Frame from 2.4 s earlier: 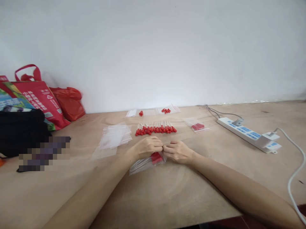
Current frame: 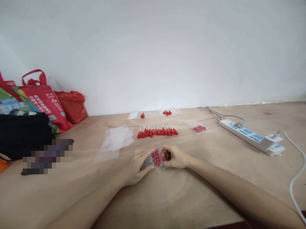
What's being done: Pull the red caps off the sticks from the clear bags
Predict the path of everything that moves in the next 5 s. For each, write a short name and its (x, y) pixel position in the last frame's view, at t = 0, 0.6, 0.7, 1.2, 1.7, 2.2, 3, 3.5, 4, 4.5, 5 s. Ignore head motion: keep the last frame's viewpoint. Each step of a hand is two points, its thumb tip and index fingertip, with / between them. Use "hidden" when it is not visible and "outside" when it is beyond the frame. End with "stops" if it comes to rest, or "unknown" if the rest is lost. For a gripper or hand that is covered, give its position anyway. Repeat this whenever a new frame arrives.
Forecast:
bunch of red-capped sticks: (157, 159) (166, 154) (167, 153) (173, 150) (183, 139) (163, 125) (163, 130) (163, 130) (163, 130) hidden hidden
pair of red-capped sticks: (154, 153) (155, 153) (155, 154) (155, 154) (155, 154) (153, 154) (152, 155) (154, 154) (155, 157) (165, 157) (175, 150)
right hand: (162, 167)/(162, 158) (168, 163)/(166, 153) (168, 162)/(167, 154) (177, 157)/(172, 150) (183, 136)/(183, 134) (161, 123)/(158, 121) (168, 144)/(166, 143) (159, 158)/(156, 151) (159, 160)/(159, 154) (166, 163)/(166, 158) (177, 155)/(175, 150)

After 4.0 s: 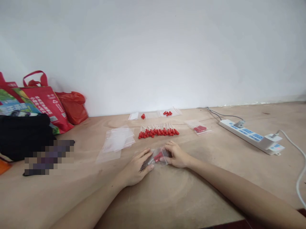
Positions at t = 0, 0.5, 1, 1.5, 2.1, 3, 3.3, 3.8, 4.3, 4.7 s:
clear zip bag: (155, 158) (155, 160) (157, 160) (154, 159) (145, 152) (112, 147) (109, 146) stops
clear zip bag: (198, 127) (198, 127) (198, 127) (198, 127) (198, 127) (198, 127) (206, 124) (167, 163) (162, 164) (160, 163)
pair of red-capped sticks: (157, 156) (167, 156) (177, 150) (192, 126) (180, 131) stops
bunch of red-capped sticks: (199, 129) (199, 129) (199, 129) (199, 129) (199, 129) (201, 125) (202, 123) (166, 156) (158, 157) (158, 160)
pair of red-capped sticks: (202, 128) (202, 128) (202, 128) (202, 128) (202, 128) hidden hidden (166, 164) (157, 166) (157, 168)
left hand: (152, 166)/(154, 153) (154, 169)/(154, 153) (152, 168)/(152, 152) (147, 157)/(146, 151) (138, 149)/(138, 142) (121, 144)/(120, 139) (126, 145)/(126, 140) (134, 145)/(134, 138) (156, 157)/(160, 148) (159, 152)/(169, 148)
right hand: (160, 160)/(161, 155) (167, 163)/(168, 158) (179, 155)/(177, 150) (191, 125)/(192, 127) (179, 130)/(180, 128) (196, 130)/(198, 130) (203, 121)/(203, 122) (164, 144)/(168, 146) (164, 155)/(165, 144) (162, 155)/(165, 141)

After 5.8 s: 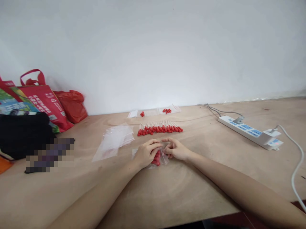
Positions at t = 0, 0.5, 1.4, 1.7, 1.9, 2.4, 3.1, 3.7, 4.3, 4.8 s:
left hand: (157, 148)/(164, 147) (157, 148)/(164, 149) (158, 149)/(162, 150) (156, 148)/(159, 151) (156, 147)/(158, 150) (155, 142)/(157, 146) (158, 146)/(165, 144) (160, 149)/(162, 152) stops
right hand: (164, 152)/(162, 142) (163, 152)/(162, 142) (165, 153)/(162, 141) (164, 153)/(162, 144) (164, 155)/(161, 151) (164, 149)/(158, 147) (167, 147)/(161, 148) (167, 148)/(164, 150) (165, 153)/(165, 153) (164, 148)/(162, 147)

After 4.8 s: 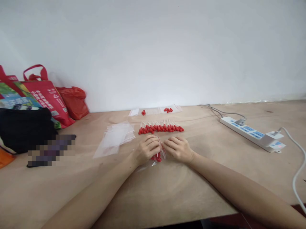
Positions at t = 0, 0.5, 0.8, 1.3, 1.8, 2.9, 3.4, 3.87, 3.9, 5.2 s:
bunch of red-capped sticks: (157, 155) (156, 157) (157, 157) (154, 161) (154, 153) (153, 151) (154, 151) (163, 147) (164, 147) (154, 134)
pair of red-capped sticks: (157, 160) (157, 162) (157, 162) (154, 165) (154, 162) (154, 158) (155, 157) (153, 156) stops
left hand: (160, 148)/(161, 150) (161, 150)/(161, 152) (161, 151)/(160, 154) (162, 154)/(158, 158) (152, 163)/(155, 146) (149, 157)/(153, 148) (149, 154)/(154, 148) (149, 158)/(151, 146) (149, 158)/(151, 147) (153, 132)/(157, 133)
right hand: (165, 147)/(163, 146) (165, 150)/(167, 152) (165, 150)/(166, 152) (164, 156)/(166, 157) (167, 154)/(162, 156) (159, 155)/(163, 150) (157, 159)/(154, 153) (164, 152)/(164, 149) (165, 153)/(164, 149) (153, 137)/(156, 135)

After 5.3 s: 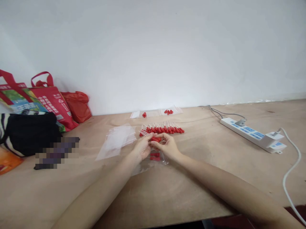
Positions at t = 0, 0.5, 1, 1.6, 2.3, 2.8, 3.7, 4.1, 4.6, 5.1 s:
clear zip bag: (150, 160) (150, 160) (150, 160) (152, 159) (151, 159) (148, 160) (146, 161) (146, 161) (146, 161) (149, 167)
bunch of red-capped sticks: (153, 138) (134, 130) (137, 133) stops
pair of red-capped sticks: (153, 156) (153, 156) (153, 156) (152, 158) (160, 153) (182, 135) (135, 130) (135, 133) stops
left hand: (153, 134)/(157, 135) (142, 127)/(140, 129) (138, 125)/(137, 125) (155, 162)/(158, 151) (152, 157)/(156, 148) (154, 166)/(157, 153) (140, 126)/(137, 127) (142, 130)/(139, 130) (141, 133)/(141, 132) (150, 155)/(147, 152)
right hand: (151, 142)/(155, 139) (167, 144)/(168, 143) (166, 150)/(165, 150) (158, 158)/(157, 154) (165, 158)/(159, 153) (184, 135)/(183, 133) (168, 144)/(167, 144) (167, 149)/(165, 149) (170, 161)/(159, 155) (171, 154)/(163, 156)

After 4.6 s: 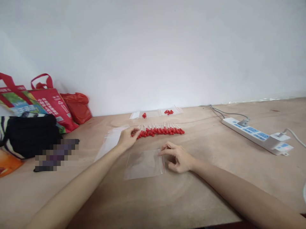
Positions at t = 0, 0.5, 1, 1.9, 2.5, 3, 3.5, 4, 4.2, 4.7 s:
clear zip bag: (145, 163) (148, 170) (119, 138) (109, 145) stops
red rubber cap: hidden hidden hidden (127, 133) (152, 144) (152, 144) (153, 146) (145, 143) (143, 141) (142, 142)
clear glass stick: hidden hidden hidden (132, 124) (160, 141) (159, 143) (159, 145) (168, 140) (164, 137) (164, 137)
left hand: (141, 134)/(141, 133) (149, 157)/(146, 154) (119, 133)/(117, 133) (126, 135)/(125, 134) (149, 148)/(151, 146) (154, 146)/(156, 141) (151, 146)/(153, 149) (143, 143)/(145, 144) (143, 143)/(146, 139) (145, 143)/(144, 143)
right hand: (170, 164)/(158, 157) (171, 156)/(163, 158) (170, 155)/(163, 156) (169, 155)/(163, 157) (160, 145)/(158, 138) (160, 143)/(161, 143) (161, 146)/(163, 148) (171, 140)/(171, 142) (169, 141)/(165, 139) (165, 142)/(162, 142)

